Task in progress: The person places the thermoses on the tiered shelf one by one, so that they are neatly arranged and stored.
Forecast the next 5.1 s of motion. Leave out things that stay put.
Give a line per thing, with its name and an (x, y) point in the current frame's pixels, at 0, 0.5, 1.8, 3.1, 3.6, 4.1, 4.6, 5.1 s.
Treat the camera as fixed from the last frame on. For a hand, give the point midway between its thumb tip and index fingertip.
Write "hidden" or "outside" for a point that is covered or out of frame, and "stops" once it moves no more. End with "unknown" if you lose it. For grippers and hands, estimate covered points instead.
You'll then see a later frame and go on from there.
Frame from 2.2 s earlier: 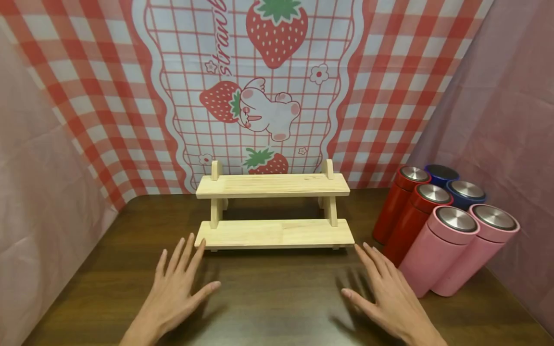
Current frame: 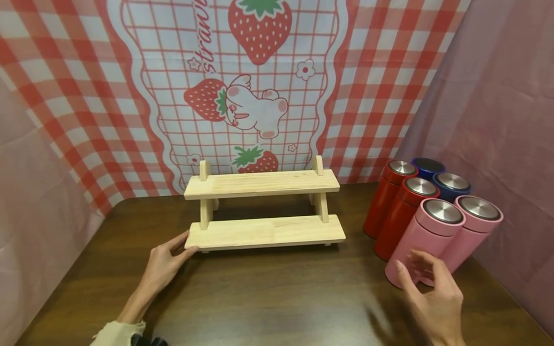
pink thermos: (422, 244) (422, 244) (422, 244) (420, 245) (414, 245) (407, 242) (392, 230) (370, 217)
right hand: (409, 257) (428, 256) (426, 251) (425, 251) (420, 252) (411, 248) (398, 238) (375, 225)

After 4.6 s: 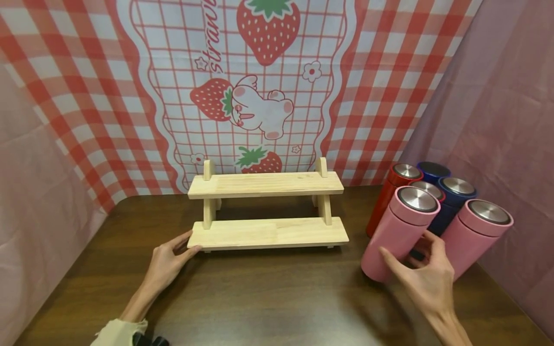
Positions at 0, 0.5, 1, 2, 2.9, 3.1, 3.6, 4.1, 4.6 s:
pink thermos: (397, 234) (375, 220) (350, 203) (303, 176) (267, 155) (262, 151) (248, 146) (237, 143) (230, 142)
right hand: (403, 241) (380, 227) (356, 207) (309, 180) (274, 158) (268, 155) (255, 150) (244, 145) (238, 143)

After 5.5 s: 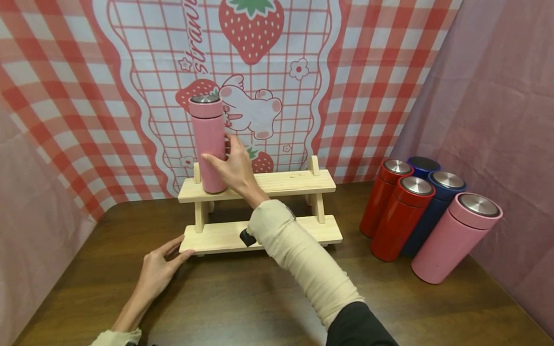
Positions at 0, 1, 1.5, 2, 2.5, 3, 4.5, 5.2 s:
right hand: (219, 144) (223, 145) (250, 159) (272, 171) (300, 185) (325, 197) (405, 239) (452, 251)

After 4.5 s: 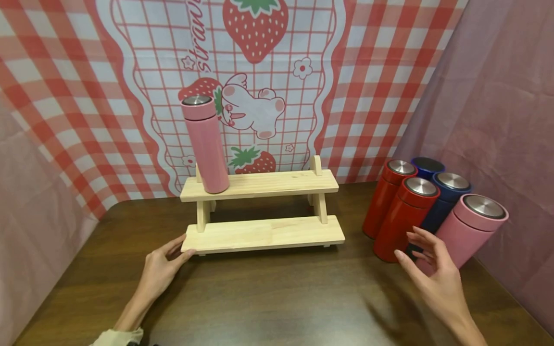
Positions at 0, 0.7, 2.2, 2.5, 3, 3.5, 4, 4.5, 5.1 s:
pink thermos: (461, 237) (461, 237) (459, 239) (460, 242) (463, 246) (446, 242) (409, 227) (383, 212) (358, 199)
right hand: (409, 240) (456, 252) (458, 249) (459, 250) (460, 256) (444, 254) (411, 241) (386, 226) (362, 209)

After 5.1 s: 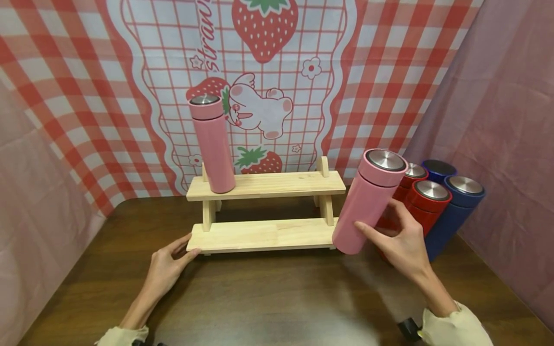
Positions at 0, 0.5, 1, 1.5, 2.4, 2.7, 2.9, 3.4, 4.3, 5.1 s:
pink thermos: (367, 202) (344, 189) (328, 179) (315, 169) (297, 155) (290, 151) (285, 149) (278, 145) (272, 141) (272, 141)
right hand: (370, 212) (348, 198) (333, 187) (320, 177) (303, 162) (296, 158) (292, 156) (285, 151) (279, 146) (290, 152)

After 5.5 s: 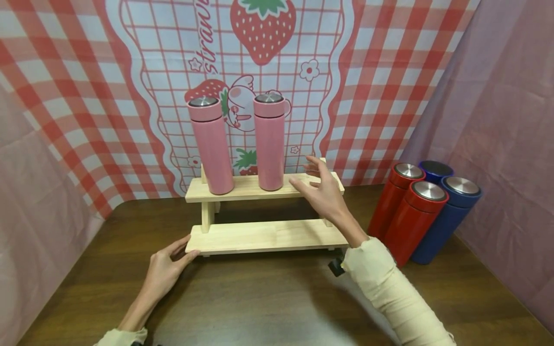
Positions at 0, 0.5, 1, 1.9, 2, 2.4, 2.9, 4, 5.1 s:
right hand: (304, 168) (320, 183) (338, 193) (368, 207) (371, 209) (384, 216) (400, 225) (428, 232) (422, 230)

